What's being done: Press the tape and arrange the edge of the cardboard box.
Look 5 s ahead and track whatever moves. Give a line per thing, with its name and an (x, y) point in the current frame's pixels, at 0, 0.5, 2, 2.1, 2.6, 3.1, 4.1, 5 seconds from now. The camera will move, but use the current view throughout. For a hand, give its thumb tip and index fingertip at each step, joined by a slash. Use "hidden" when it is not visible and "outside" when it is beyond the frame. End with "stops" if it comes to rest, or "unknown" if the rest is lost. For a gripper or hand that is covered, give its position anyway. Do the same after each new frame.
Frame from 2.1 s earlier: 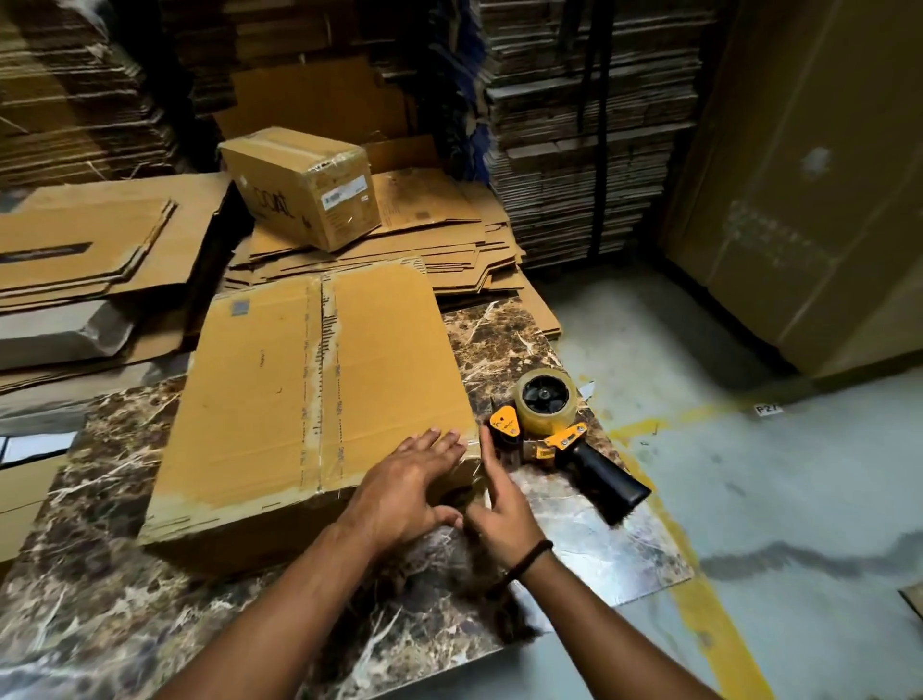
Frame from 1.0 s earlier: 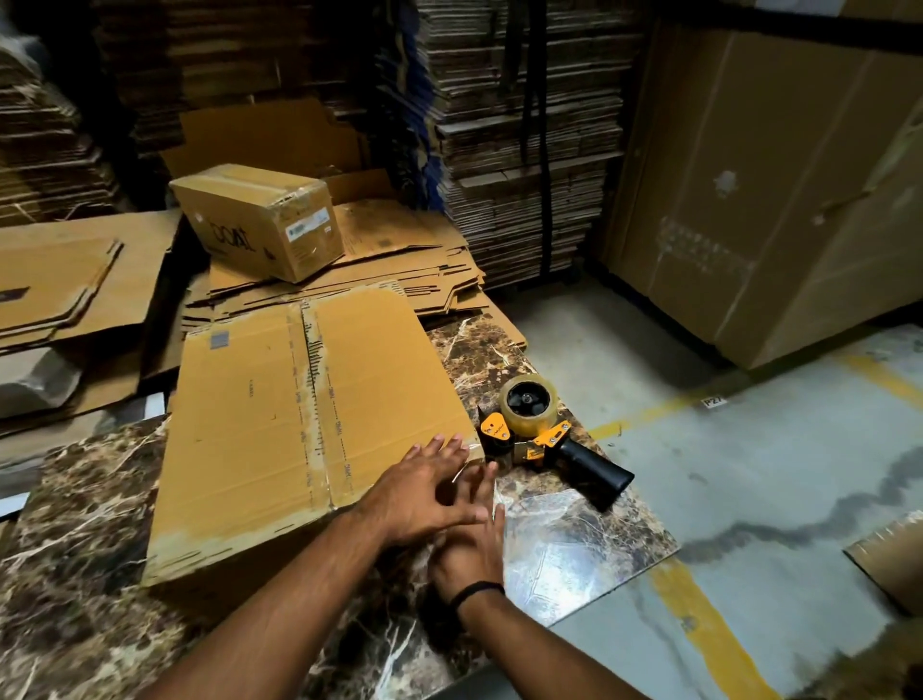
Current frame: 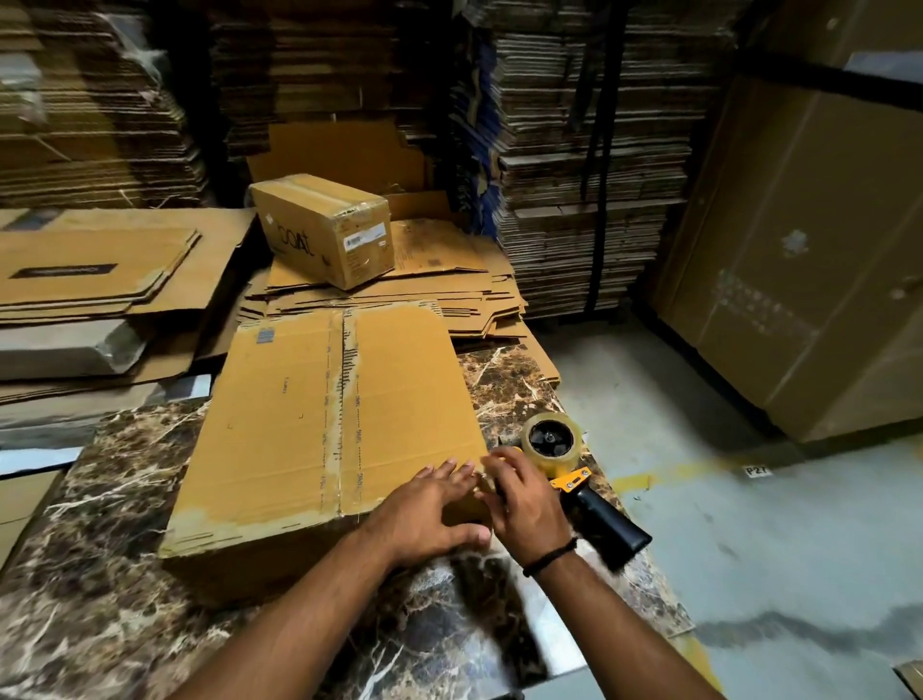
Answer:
left hand: (493, 527)/(481, 462) (447, 529)/(427, 470) (158, 548)/(150, 513) (160, 556)/(143, 522) (247, 565)/(172, 564) (172, 566)/(154, 524) (163, 563)/(170, 535) (187, 549)/(178, 534)
right hand: (477, 491)/(485, 467) (445, 527)/(436, 497) (241, 566)/(235, 497) (245, 564)/(235, 497) (256, 569)/(243, 500) (260, 561)/(242, 493) (279, 570)/(261, 501) (225, 546)/(263, 520)

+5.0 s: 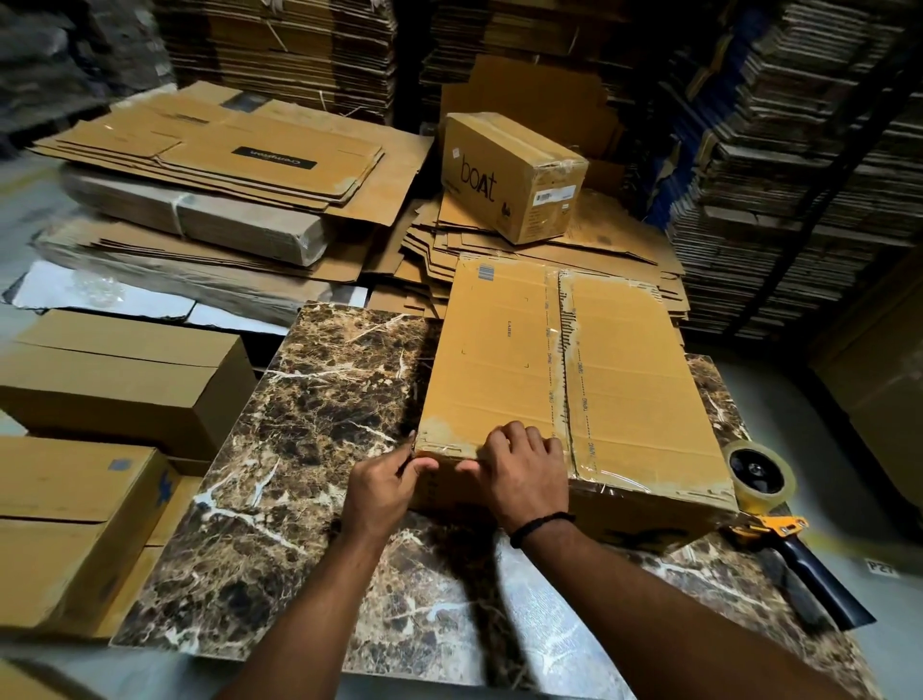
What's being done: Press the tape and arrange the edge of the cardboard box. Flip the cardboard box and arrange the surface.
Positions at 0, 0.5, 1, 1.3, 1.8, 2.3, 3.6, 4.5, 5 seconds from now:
large taped Flipkart cardboard box: (570, 397) (570, 397) (570, 397) (570, 397) (570, 397) (570, 397) (570, 397) (560, 394) (513, 410)
left hand: (435, 461)/(422, 443) (445, 471)/(404, 417) (479, 463)/(461, 437) (519, 478)/(510, 448) (563, 481)/(554, 452) (615, 475)/(577, 457) (661, 491)/(601, 472) (556, 485)/(559, 440) (415, 467)/(443, 431)
right hand: (463, 470)/(497, 458) (484, 475)/(505, 442) (509, 496)/(538, 471) (549, 481)/(579, 478) (599, 503)/(612, 488) (628, 491)/(628, 482) (666, 489)/(695, 481) (697, 501)/(695, 460) (580, 571)/(586, 544)

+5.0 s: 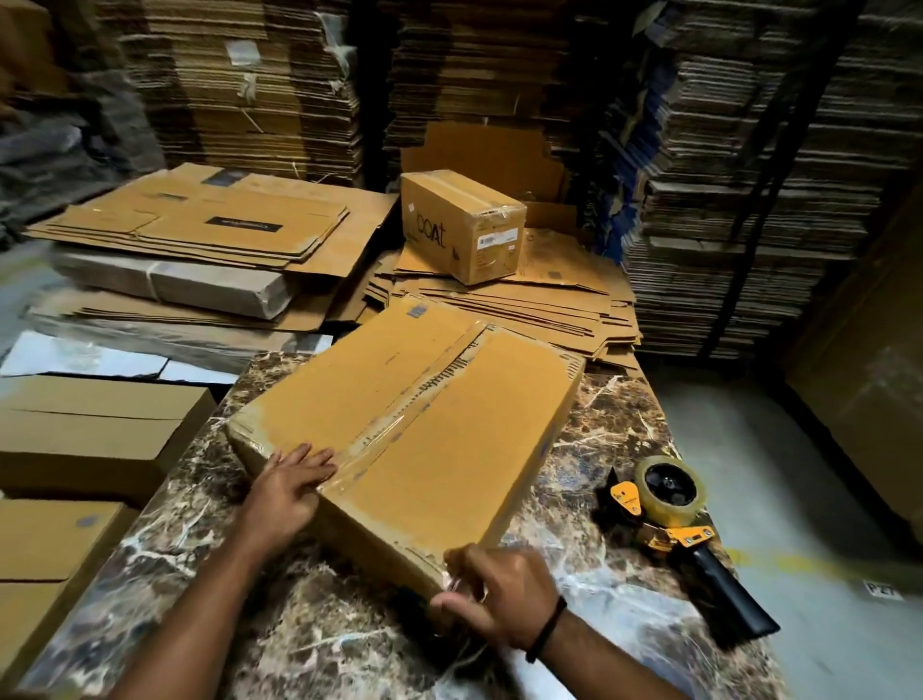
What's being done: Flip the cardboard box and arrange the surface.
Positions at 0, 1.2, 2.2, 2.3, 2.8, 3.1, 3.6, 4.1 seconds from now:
large taped Flipkart cardboard box: (411, 437) (405, 451) (436, 449) (438, 451) (433, 446) (434, 448) (435, 452) (438, 439)
left hand: (313, 497)/(337, 460) (303, 463)/(293, 415) (367, 422)/(363, 401) (351, 421)/(346, 406) (313, 446)/(293, 406) (318, 424)/(295, 384) (348, 363)/(327, 336) (350, 327)/(329, 297)
right hand: (438, 583)/(455, 559) (527, 409)/(558, 387) (481, 431)/(484, 407) (496, 436)/(500, 410) (550, 458)/(571, 428) (565, 435)/(586, 408) (544, 373)/(563, 359) (526, 353)/(552, 324)

